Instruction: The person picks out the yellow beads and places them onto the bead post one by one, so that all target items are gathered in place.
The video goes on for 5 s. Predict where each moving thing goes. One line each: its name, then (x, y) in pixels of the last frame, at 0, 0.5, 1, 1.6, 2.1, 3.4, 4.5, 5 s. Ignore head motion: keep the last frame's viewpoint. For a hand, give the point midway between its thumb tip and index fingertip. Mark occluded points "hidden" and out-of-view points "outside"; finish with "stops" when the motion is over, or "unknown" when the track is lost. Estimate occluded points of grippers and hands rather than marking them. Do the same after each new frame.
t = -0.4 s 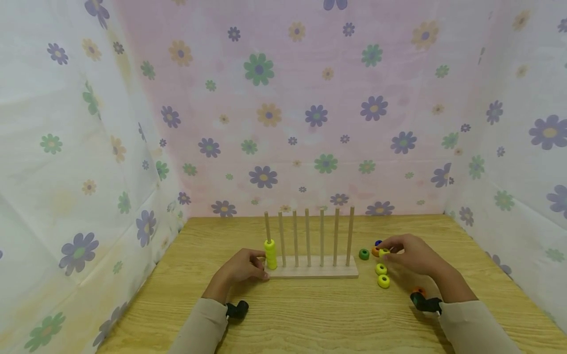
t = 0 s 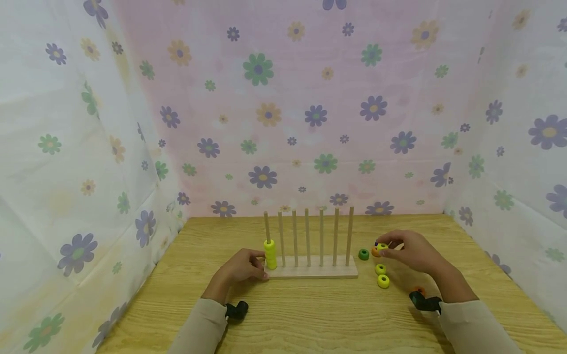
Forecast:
yellow bead: (382, 247) (383, 241) (381, 232) (374, 219) (369, 208) (335, 198) (304, 201) (290, 205)
right hand: (383, 248) (384, 242) (382, 232) (375, 221) (370, 210) (335, 200) (305, 202) (292, 208)

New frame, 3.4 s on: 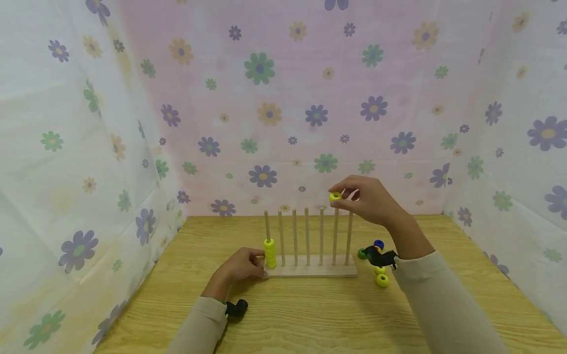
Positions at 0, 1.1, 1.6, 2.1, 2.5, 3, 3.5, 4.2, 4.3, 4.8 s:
yellow bead: (336, 198) (304, 200) (290, 204) (280, 208) (273, 209) (268, 210) (266, 209) (266, 209) (266, 209) (269, 238)
right hand: (336, 200) (305, 202) (293, 207) (283, 210) (276, 211) (271, 213) stops

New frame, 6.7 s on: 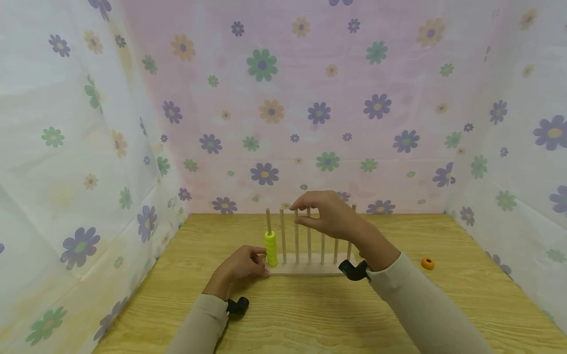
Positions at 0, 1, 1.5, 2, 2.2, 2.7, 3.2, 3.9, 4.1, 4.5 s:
right hand: (298, 218) (335, 236) (353, 244) (368, 247) (372, 251) (377, 259) (379, 264) (383, 264) (385, 264) (388, 264)

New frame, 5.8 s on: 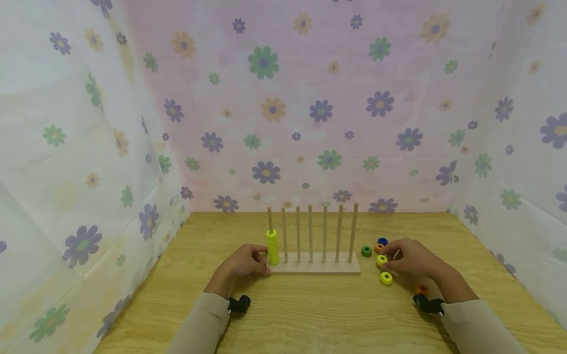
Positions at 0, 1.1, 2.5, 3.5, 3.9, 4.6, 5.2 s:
yellow bead: (382, 261) (377, 235) (365, 200) (333, 198) (319, 200) (300, 203) (284, 204)
right hand: (385, 263) (382, 239) (368, 205) (337, 203) (323, 204) (305, 206) (288, 207)

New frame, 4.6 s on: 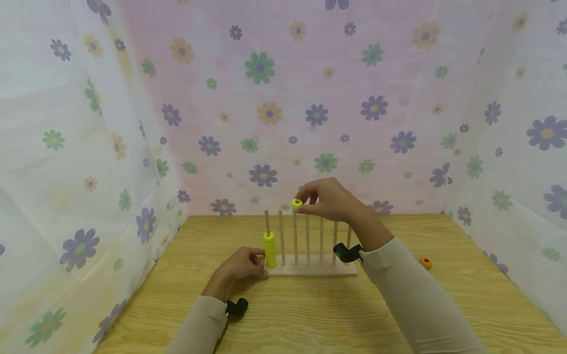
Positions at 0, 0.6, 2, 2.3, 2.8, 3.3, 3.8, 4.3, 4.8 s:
yellow bead: (297, 205) (281, 206) (265, 208) (266, 208) (266, 206) (264, 209) (265, 210) (268, 231) (268, 231)
right hand: (301, 208) (285, 209) (269, 211) (270, 213) (270, 209) (270, 213) (271, 214) (274, 213) (280, 213)

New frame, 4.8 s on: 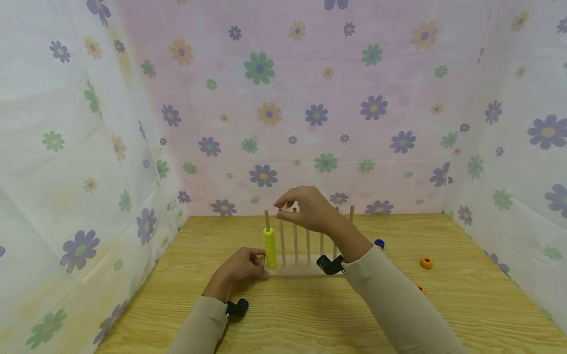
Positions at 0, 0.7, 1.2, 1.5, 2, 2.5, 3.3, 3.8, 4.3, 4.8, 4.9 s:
right hand: (280, 214) (300, 223) (313, 227) (324, 233) (347, 246) (369, 254) (383, 270) (387, 278) (388, 281) (386, 277) (385, 274)

